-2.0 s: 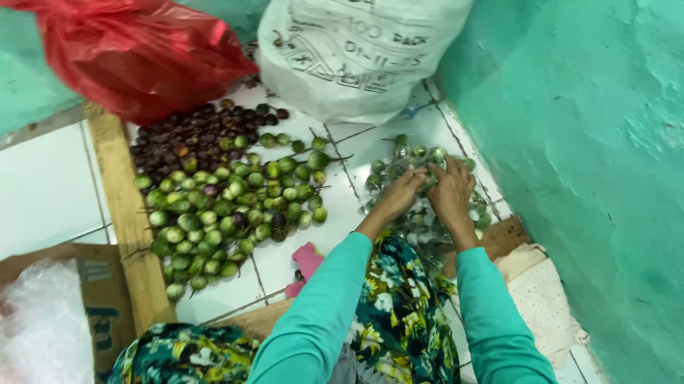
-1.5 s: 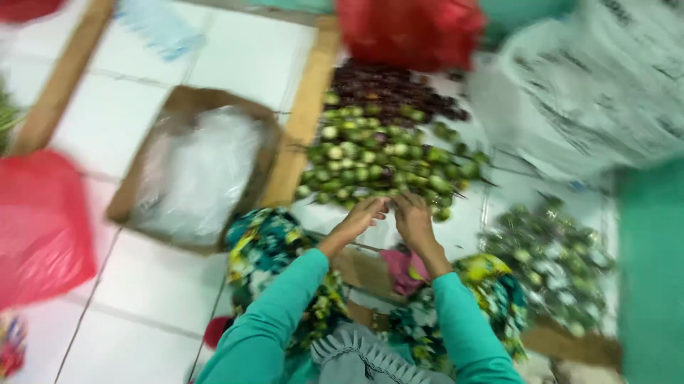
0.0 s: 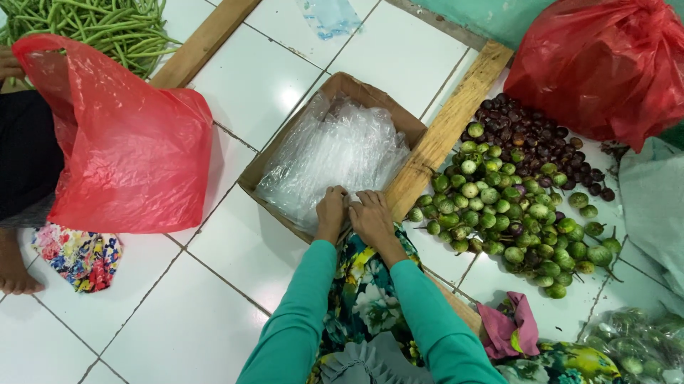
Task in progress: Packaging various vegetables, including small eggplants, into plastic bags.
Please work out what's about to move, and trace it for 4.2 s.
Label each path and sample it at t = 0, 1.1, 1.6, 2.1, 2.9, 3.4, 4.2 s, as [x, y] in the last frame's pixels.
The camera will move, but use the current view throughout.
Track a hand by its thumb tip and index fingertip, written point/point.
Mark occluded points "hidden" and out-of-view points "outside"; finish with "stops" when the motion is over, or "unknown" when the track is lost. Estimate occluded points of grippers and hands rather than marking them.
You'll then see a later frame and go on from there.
pink cloth: [509, 327] [509, 327] [519, 317] [497, 337] [514, 310] [544, 325] [532, 318]
clear plastic bag: [340, 165] [366, 157] [542, 267] [547, 296] stops
small green eggplant: hidden hidden hidden [428, 220] [472, 290] [500, 294] [477, 299]
left hand: [348, 197]/[344, 193] [336, 168]/[340, 166] [486, 271]/[485, 267] [427, 223]/[426, 207] [486, 298]/[488, 284] [498, 298]/[498, 292] [493, 309]/[487, 291]
right hand: [350, 209]/[352, 203] [370, 213]/[369, 207] [500, 315]/[508, 298] [513, 331]/[515, 318] [518, 304]/[526, 287] [562, 313]/[550, 295] [515, 310]/[541, 290]

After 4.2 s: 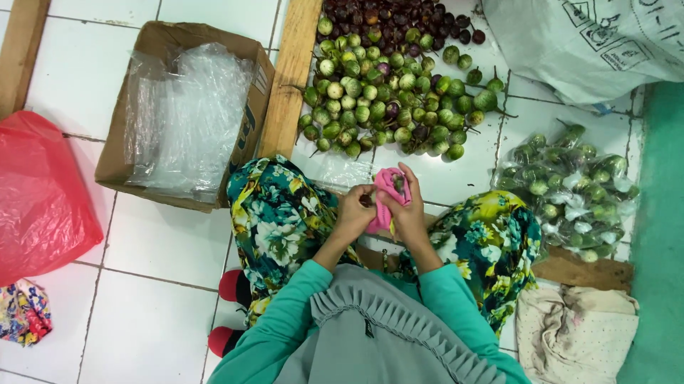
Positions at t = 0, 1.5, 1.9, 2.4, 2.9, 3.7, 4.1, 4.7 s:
pink cloth: [388, 196] [404, 186] [394, 195] [403, 194] [455, 181] stops
clear plastic bag: [342, 173] [342, 173] [342, 173] [342, 173] [342, 173] [368, 177] [379, 177] [377, 177]
small green eggplant: [368, 199] [378, 195] [376, 194] [383, 199] [418, 183] [457, 176] [422, 185] [388, 182]
left hand: [382, 202]/[376, 188] [391, 206]/[366, 158] [383, 207]/[361, 159] [390, 214]/[375, 158] [416, 198]/[409, 146] [404, 193]/[401, 189] [391, 186]/[389, 183] [370, 183]/[367, 181]
right hand: [383, 195]/[403, 166] [403, 182]/[413, 163] [392, 184]/[399, 170] [398, 188]/[408, 170] [420, 183]/[423, 174] [451, 179]/[457, 168] [419, 194]/[430, 178] [404, 191]/[402, 183]

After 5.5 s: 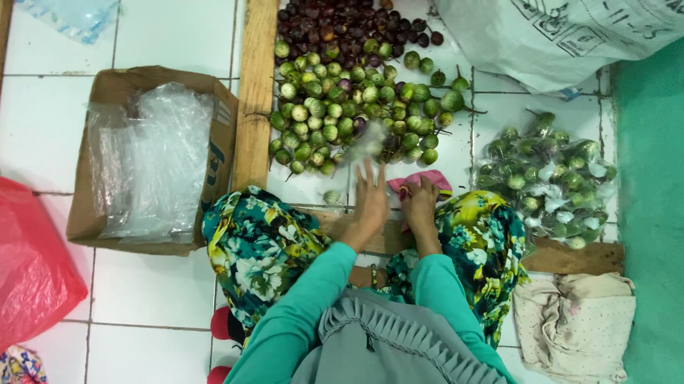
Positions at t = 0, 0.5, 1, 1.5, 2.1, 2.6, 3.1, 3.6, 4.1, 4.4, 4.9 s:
pink cloth: [420, 185] [403, 197] [388, 190] [405, 190] [399, 200] [392, 200] [383, 205] [374, 203] [408, 198] stops
clear plastic bag: [356, 160] [338, 144] [338, 144] [338, 144] [338, 144] [338, 144] [338, 144] [338, 144] [338, 144] [338, 144] [337, 151]
small green eggplant: hidden hidden [373, 200] [370, 192] [371, 202] [363, 203] [358, 201] [361, 200] [366, 199] [380, 196] [390, 186]
left hand: [382, 194]/[381, 163] [372, 156]/[370, 138] [387, 205]/[386, 188] [378, 202]/[370, 180] [383, 216]/[358, 171] [372, 214]/[342, 165] [370, 213]/[331, 160] [369, 211]/[343, 161] [370, 213]/[339, 160] [378, 200]/[360, 146] [343, 114]/[336, 109]
right hand: [406, 194]/[409, 180] [412, 188]/[413, 186] [383, 197]/[387, 175] [429, 178]/[409, 180] [407, 186]/[408, 173] [405, 188]/[401, 184] [383, 198]/[395, 174] [366, 210]/[386, 166] [401, 195]/[412, 174] [389, 189]/[387, 187] [402, 185]/[400, 188]

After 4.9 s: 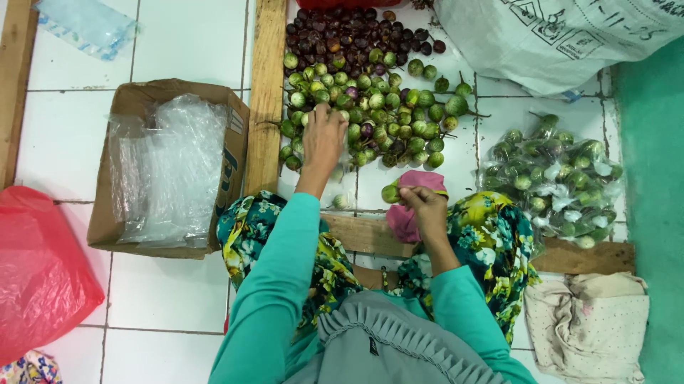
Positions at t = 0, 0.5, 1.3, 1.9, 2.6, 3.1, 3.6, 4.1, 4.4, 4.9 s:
pink cloth: [415, 203] [415, 203] [406, 206] [396, 207] [389, 196] [386, 200] [388, 199] [384, 206] [406, 208] [417, 199]
clear plastic bag: [340, 160] [340, 178] [319, 158] [318, 152] stops
small green eggplant: [391, 193] [348, 156] [324, 179] stops
small green eggplant: hidden hidden hidden hidden [374, 190] [375, 196] [379, 208] [381, 205] [365, 200] [349, 187]
left hand: [345, 125]/[339, 120] [347, 177]/[342, 173] [312, 137]/[307, 131] [354, 167]/[355, 157] [380, 195]/[370, 181] [387, 197]/[370, 184] [385, 216]/[373, 187] [375, 199]/[368, 183] [357, 191]/[355, 182] [338, 175]/[343, 167]
right hand: [403, 192]/[401, 195] [362, 147]/[362, 145] [406, 188]/[405, 180] [396, 194]/[404, 188] [391, 190]/[394, 188] [389, 193]/[393, 192] [387, 199]/[387, 196] [390, 197]/[388, 198] [412, 190]/[417, 201] [362, 183]/[356, 180]

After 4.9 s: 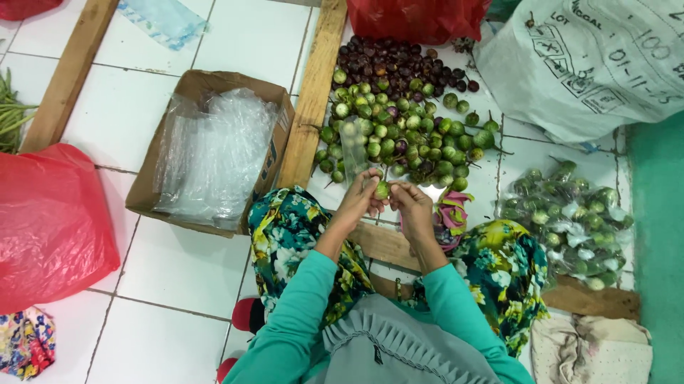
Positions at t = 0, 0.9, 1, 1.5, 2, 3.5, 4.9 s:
clear plastic bag: [355, 153] [355, 171] [356, 172] [366, 180] [376, 183] [389, 264] [399, 242]
small green eggplant: [363, 197] [360, 195] [360, 195] [364, 203] hidden [372, 275] hidden
small green eggplant: [382, 190] [348, 126] [351, 133] hidden hidden hidden hidden
left hand: [373, 178]/[377, 173] [349, 141]/[346, 147] [347, 142]/[344, 147] [361, 154]/[357, 152] [374, 164]/[369, 156] [409, 256]/[416, 261] [413, 244]/[414, 223]
right hand: [395, 187]/[389, 184] [360, 125]/[360, 122] [365, 131]/[366, 127] [373, 159]/[374, 156] [380, 174]/[385, 175] [405, 269]/[384, 240] [414, 219]/[414, 229]

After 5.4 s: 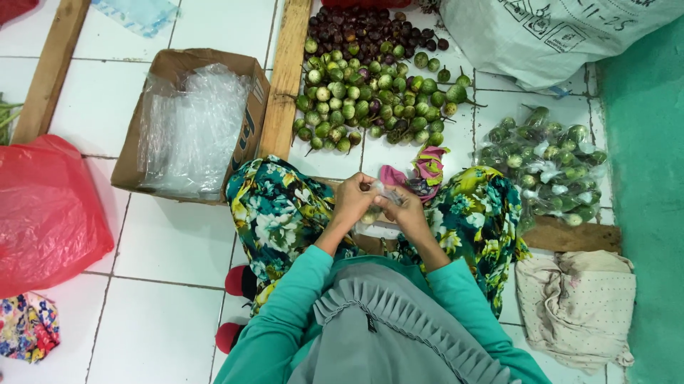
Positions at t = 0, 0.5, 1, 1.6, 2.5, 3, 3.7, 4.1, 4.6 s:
clear plastic bag: [376, 203] [382, 197] [379, 191] [415, 180] [533, 152] hidden hidden hidden hidden
clear plastic bag: hidden hidden hidden hidden hidden hidden hidden [190, 152] [285, 165]
left hand: [378, 188]/[373, 183] [385, 192]/[379, 188] [376, 181]/[375, 184] [410, 176]/[410, 171] [516, 174]/[517, 155] [449, 159]/[455, 146] [201, 173]/[191, 165] [197, 180]/[188, 169] [249, 174]/[249, 174]
right hand: [378, 199]/[377, 190] [387, 192]/[388, 189] [383, 192]/[390, 166] [418, 176]/[424, 172] [540, 158]/[538, 146] [476, 143]/[467, 128] [218, 173]/[213, 162] [214, 179]/[215, 170] [340, 173]/[332, 162]

